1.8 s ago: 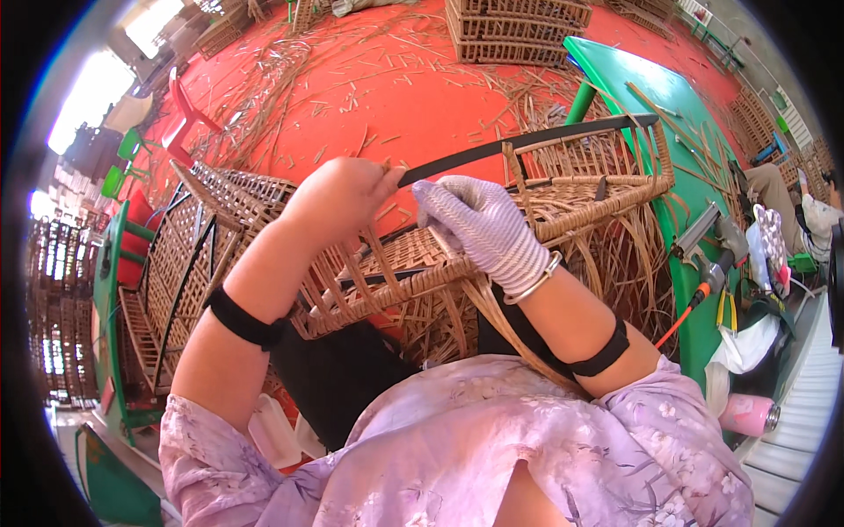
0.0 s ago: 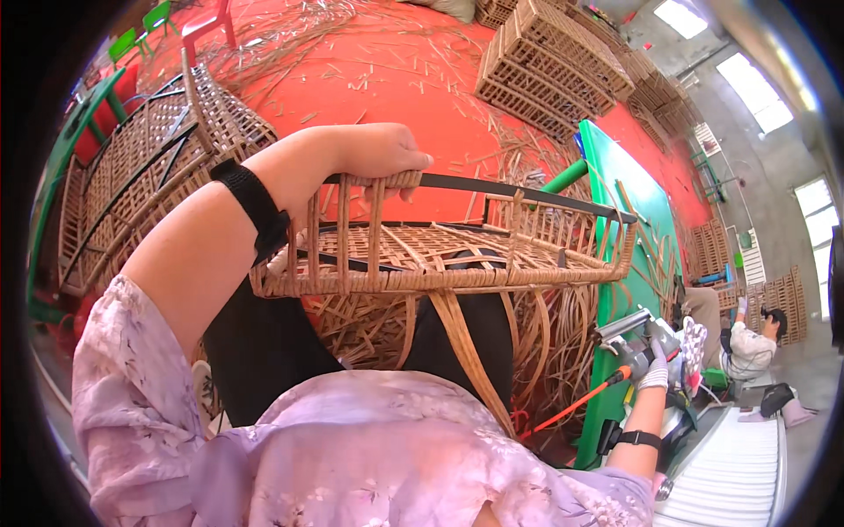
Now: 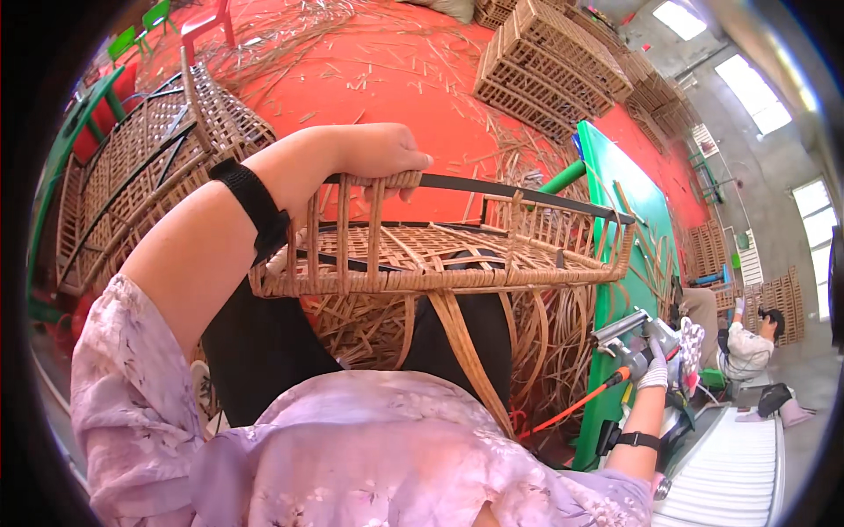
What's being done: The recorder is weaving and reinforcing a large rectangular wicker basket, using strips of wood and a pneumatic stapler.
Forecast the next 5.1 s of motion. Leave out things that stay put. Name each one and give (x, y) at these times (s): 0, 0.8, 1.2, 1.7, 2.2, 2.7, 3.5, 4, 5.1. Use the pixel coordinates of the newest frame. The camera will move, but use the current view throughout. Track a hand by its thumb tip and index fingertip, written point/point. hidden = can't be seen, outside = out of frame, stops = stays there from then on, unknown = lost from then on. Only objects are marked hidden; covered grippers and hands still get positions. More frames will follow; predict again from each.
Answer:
rectangular wicker basket with black frame: (448, 248) (426, 252) (411, 252) (436, 249) (458, 254) (470, 249) (465, 262) (450, 258) (435, 249)
grey pneumatic stapler: (640, 343) (417, 220) (369, 208) (485, 208) (643, 327) (644, 337) stops
yellow-handled cutters: (635, 391) (635, 391) (635, 391) (635, 391) (635, 391) (635, 391) (634, 386) (670, 382) (471, 193)
left hand: (436, 162)/(399, 196) (433, 163)/(406, 197) (437, 164)/(408, 198) (433, 168)/(404, 199) (432, 163)/(394, 194) (390, 144)/(361, 173) (427, 118)/(407, 147) (433, 127)/(411, 156) (432, 128)/(416, 172)
right hand: (655, 331)/(645, 333) (534, 256)/(544, 248) (502, 251)/(520, 237) (523, 250)/(531, 255) (654, 319)/(642, 319) (648, 330)/(639, 329) (625, 393)/(644, 394) (660, 382)/(680, 387) (484, 217)/(498, 178)

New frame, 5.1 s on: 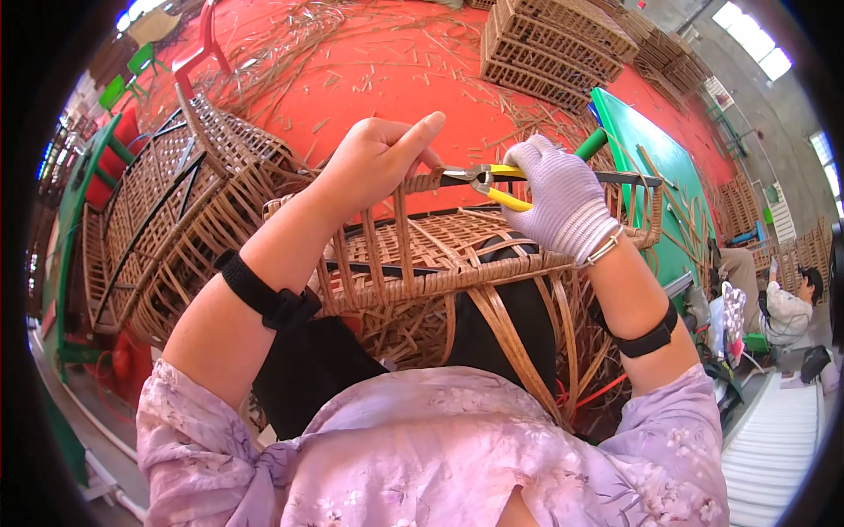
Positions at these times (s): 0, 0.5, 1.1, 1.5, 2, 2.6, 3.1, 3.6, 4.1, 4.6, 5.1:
rectangular wicker basket with black frame: (462, 244) (463, 243) (460, 245) (462, 243) (502, 242) (493, 251) (486, 255) (452, 238) (435, 236) (430, 233) (421, 231)
yellow-handled cutters: (491, 182) (492, 185) (485, 187) (490, 181) (700, 315) (661, 369) hidden hidden hidden hidden hidden
long tan wicker strip: (450, 327) (450, 327) (450, 327) (450, 327) (450, 327) (450, 327) (450, 327) (450, 327) (450, 327) (422, 329) (448, 335)
left hand: (438, 122)/(431, 168) (439, 122)/(431, 166) (438, 126)/(429, 165) (422, 113)/(421, 156) (434, 172)/(403, 175) (342, 150)/(354, 137) (375, 306)/(397, 272) (357, 293)/(376, 255) (353, 294)/(370, 254) (324, 279)/(324, 235) (306, 258)/(265, 198)
right hand: (509, 204)/(516, 161) (509, 207)/(515, 164) (502, 206)/(506, 167) (500, 196)/(514, 174) (688, 308)/(705, 314) (679, 357)/(680, 367) (643, 277)/(655, 259) (566, 265)/(572, 244) (477, 300)/(470, 277) (433, 306)/(421, 283) (428, 294)/(420, 278)

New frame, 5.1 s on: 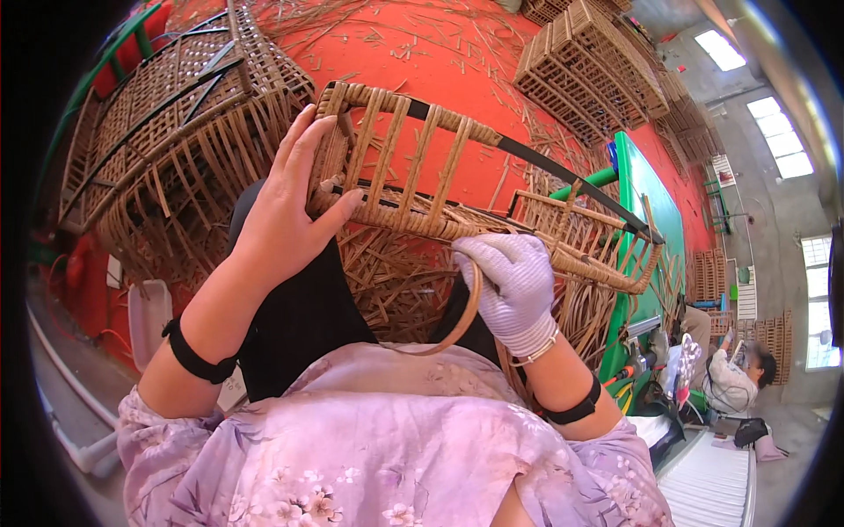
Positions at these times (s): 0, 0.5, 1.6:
rectangular wicker basket with black frame: (481, 204) (483, 206) (505, 219)
long tan wicker strip: (468, 310) (502, 296) (464, 157)
left hand: (350, 193)/(330, 115) (347, 196)/(327, 118) (484, 156)/(485, 126)
right hand: (463, 265)/(462, 247) (497, 220)/(499, 205) (490, 118)/(487, 133)

